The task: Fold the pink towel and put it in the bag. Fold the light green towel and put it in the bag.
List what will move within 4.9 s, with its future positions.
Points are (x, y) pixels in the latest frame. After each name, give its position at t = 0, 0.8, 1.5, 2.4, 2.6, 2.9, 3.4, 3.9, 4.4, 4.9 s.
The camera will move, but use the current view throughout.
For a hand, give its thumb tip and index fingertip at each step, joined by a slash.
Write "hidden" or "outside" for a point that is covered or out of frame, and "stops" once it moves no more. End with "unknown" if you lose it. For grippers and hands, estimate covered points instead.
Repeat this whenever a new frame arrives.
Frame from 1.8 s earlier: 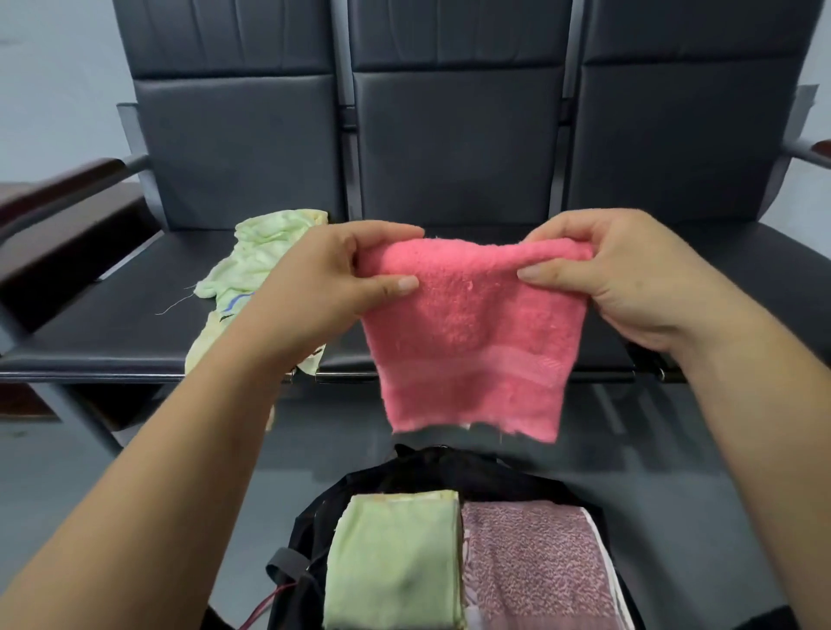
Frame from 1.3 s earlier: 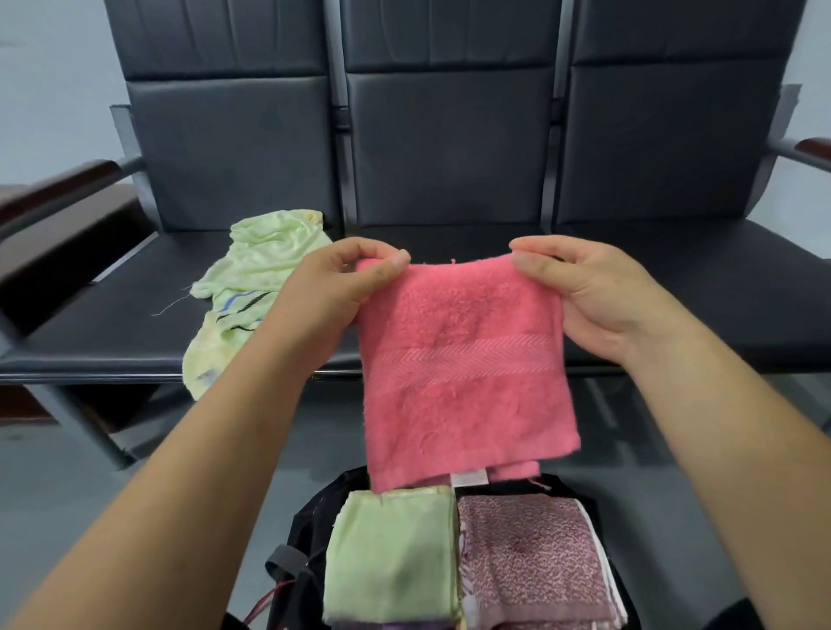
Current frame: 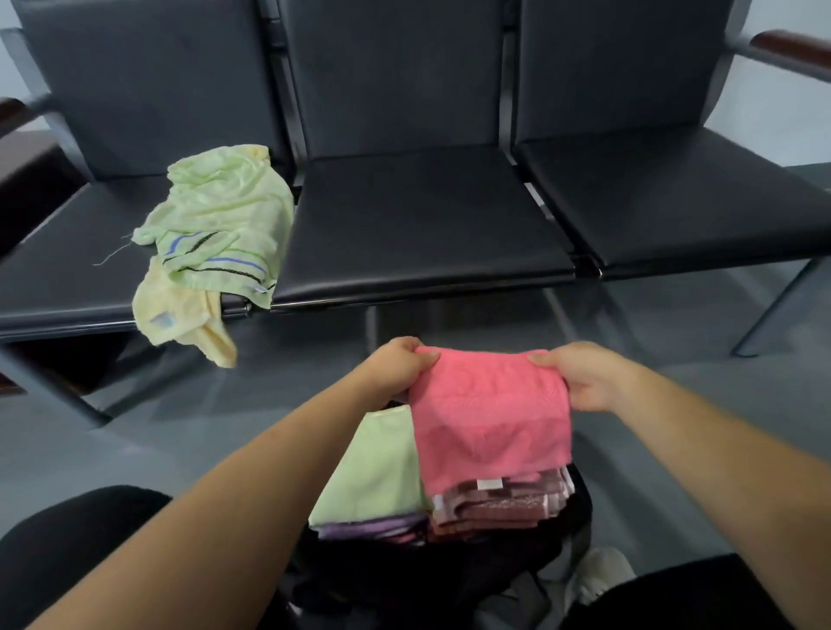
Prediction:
pink towel: (491, 416) (494, 436) stops
light green striped towel: (223, 221) (223, 221) (192, 215) (213, 164) (243, 185) (215, 95) (305, 41) (393, 174) (328, 155) (349, 121)
left hand: (434, 350)/(432, 363) (332, 286)/(335, 287) (190, 312)/(184, 298) (216, 180)/(211, 198) (178, 154)/(219, 153) (136, 33)/(88, 25) outside outside outside outside
right hand: (532, 367)/(518, 369) (427, 298)/(423, 298) (238, 294)/(253, 284) (204, 79)/(220, 96) (323, 144)/(332, 150) outside/(384, 13) outside outside outside outside

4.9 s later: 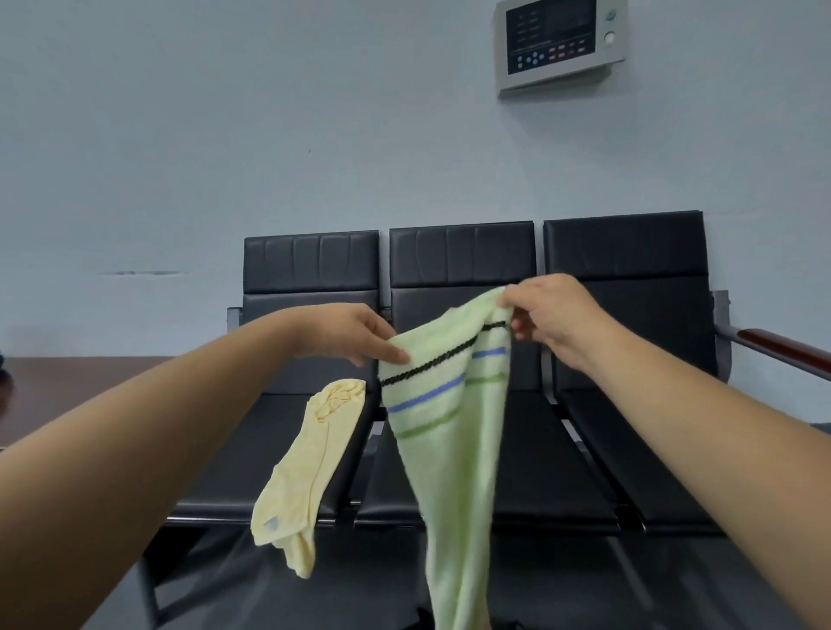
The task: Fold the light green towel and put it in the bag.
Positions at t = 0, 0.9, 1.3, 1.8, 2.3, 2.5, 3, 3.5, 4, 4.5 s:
light green striped towel: (454, 448) (466, 450) (484, 469) (438, 468) (459, 485) (449, 451) (449, 458) (456, 442) (466, 449) (467, 421)
left hand: (412, 358)/(407, 367) (407, 323)/(407, 332) (439, 417)/(462, 410) (409, 332)/(429, 338) (430, 407)/(442, 411) (416, 359)/(435, 361) (404, 358)/(413, 368) (410, 343)/(419, 343) (407, 349)/(409, 352) (423, 335)/(426, 336)
right hand: (497, 306)/(504, 307) (493, 290)/(487, 283) (504, 311)/(504, 307) (470, 375)/(446, 399) (449, 354)/(445, 357) (466, 332)/(453, 340) (469, 348)/(467, 346) (501, 335)/(500, 334) (506, 339)/(505, 333) (504, 332)/(513, 332)

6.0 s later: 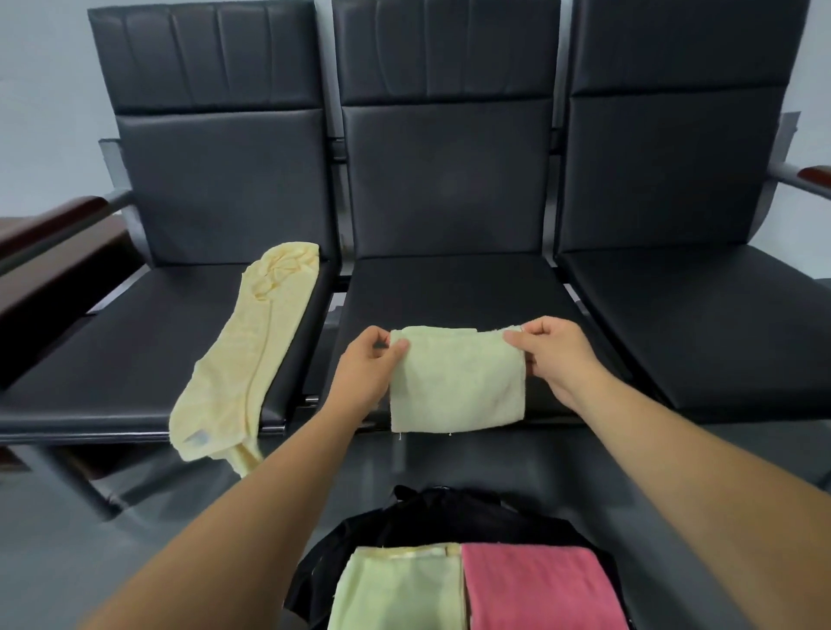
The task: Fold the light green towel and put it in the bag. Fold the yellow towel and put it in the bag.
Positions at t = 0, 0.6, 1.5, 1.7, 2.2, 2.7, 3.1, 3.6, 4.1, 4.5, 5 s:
light green striped towel: (457, 378) (451, 364) (440, 419) (425, 519) (405, 626) (393, 629) stops
yellow towel: (247, 353) (247, 353) (247, 353) (247, 353) (247, 353) (247, 353) (254, 352) (259, 352) (344, 359) (347, 431) (408, 384)
left hand: (405, 338)/(395, 354) (416, 320)/(396, 330) (389, 368)/(388, 367) (379, 458)/(373, 458) (366, 563)/(358, 565) (310, 465)/(312, 466) (201, 431)/(174, 423) (231, 397)/(229, 401) (312, 348)/(310, 338) (419, 393)/(408, 415) (399, 450)/(366, 450)
right hand: (500, 337)/(511, 341) (485, 319)/(499, 319) (480, 367)/(473, 370) (462, 459)/(460, 463) (440, 577)/(446, 576) (428, 484)/(429, 495) (292, 384)/(295, 386) (241, 395)/(244, 401) (371, 327)/(366, 341) (472, 375)/(457, 361) (581, 320)/(562, 330)

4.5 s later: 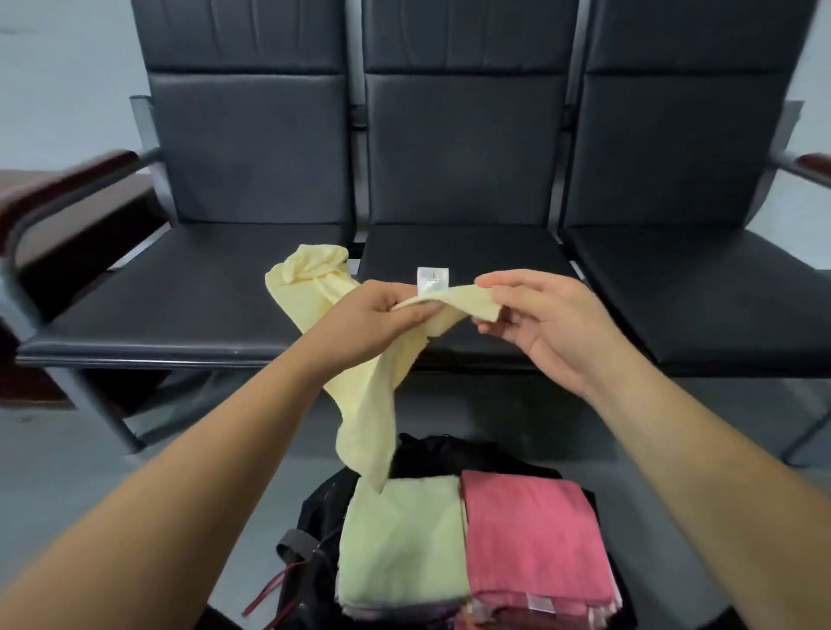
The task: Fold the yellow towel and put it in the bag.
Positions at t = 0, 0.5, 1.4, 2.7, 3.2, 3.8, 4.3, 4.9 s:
yellow towel: (370, 357) (423, 324) (441, 111) (555, 176) (522, 194) (546, 225) (524, 240) (519, 264)
left hand: (442, 306)/(431, 329) (417, 369)/(390, 364) outside outside outside outside outside (538, 188)/(533, 180)
right hand: (487, 295)/(474, 284) (582, 258)/(564, 269) outside outside outside outside outside outside

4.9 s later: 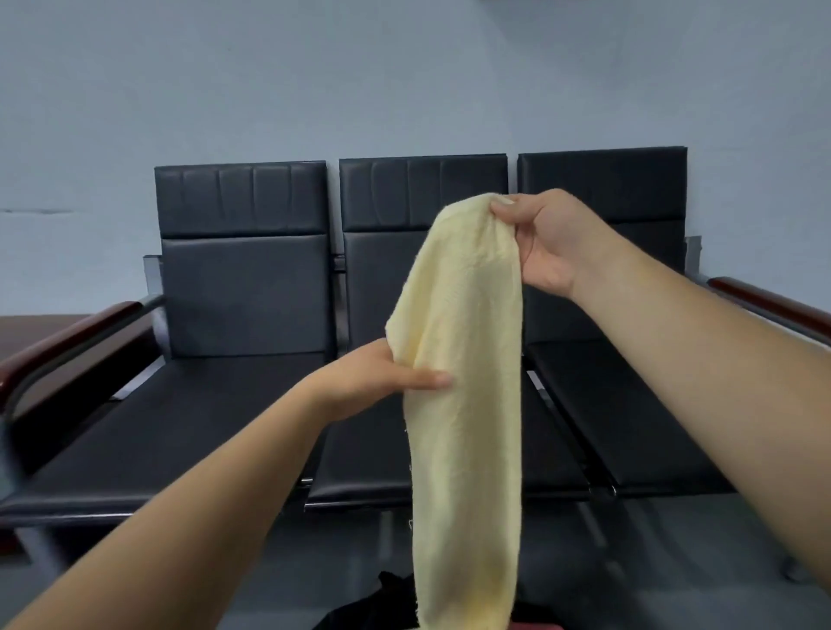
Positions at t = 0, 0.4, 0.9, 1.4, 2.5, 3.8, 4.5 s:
yellow towel: (465, 409) (461, 431) (427, 460) (460, 462) (438, 459) (447, 453) (448, 471)
left hand: (452, 377)/(456, 360) (441, 364)/(464, 364) (421, 318)/(440, 331) (427, 385)/(438, 383) (404, 344)/(419, 346) (402, 441)/(411, 441) (398, 442)/(403, 423)
right hand: (488, 218)/(465, 212) (512, 274)/(499, 272) (450, 381)/(434, 382) (476, 353)/(459, 359) (491, 350)/(479, 346) (492, 450)/(487, 441) (481, 443)/(482, 433)

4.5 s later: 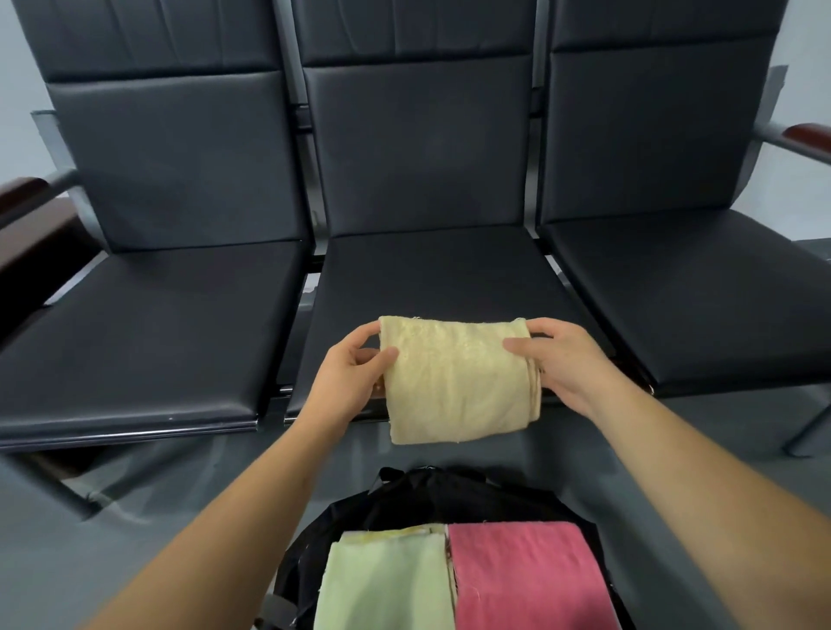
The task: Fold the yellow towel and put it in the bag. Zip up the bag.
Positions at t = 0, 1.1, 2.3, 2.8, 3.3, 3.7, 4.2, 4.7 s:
yellow towel: (460, 379) (470, 379) (538, 604) stops
black bag: (441, 546) (441, 546) (441, 546) (441, 546) (441, 546) outside outside outside
left hand: (394, 347)/(400, 323) (438, 350)/(436, 338) (480, 573)/(465, 555) (400, 539)/(404, 548) (361, 535)/(348, 536) (360, 528)/(354, 504) (358, 520)/(353, 488) (340, 479)/(348, 483)
right hand: (503, 344)/(502, 332) (496, 341)/(497, 343) (584, 574)/(584, 552) (448, 578)/(464, 512) (383, 625)/(399, 547) outside/(406, 563) outside/(405, 561) outside/(356, 579)

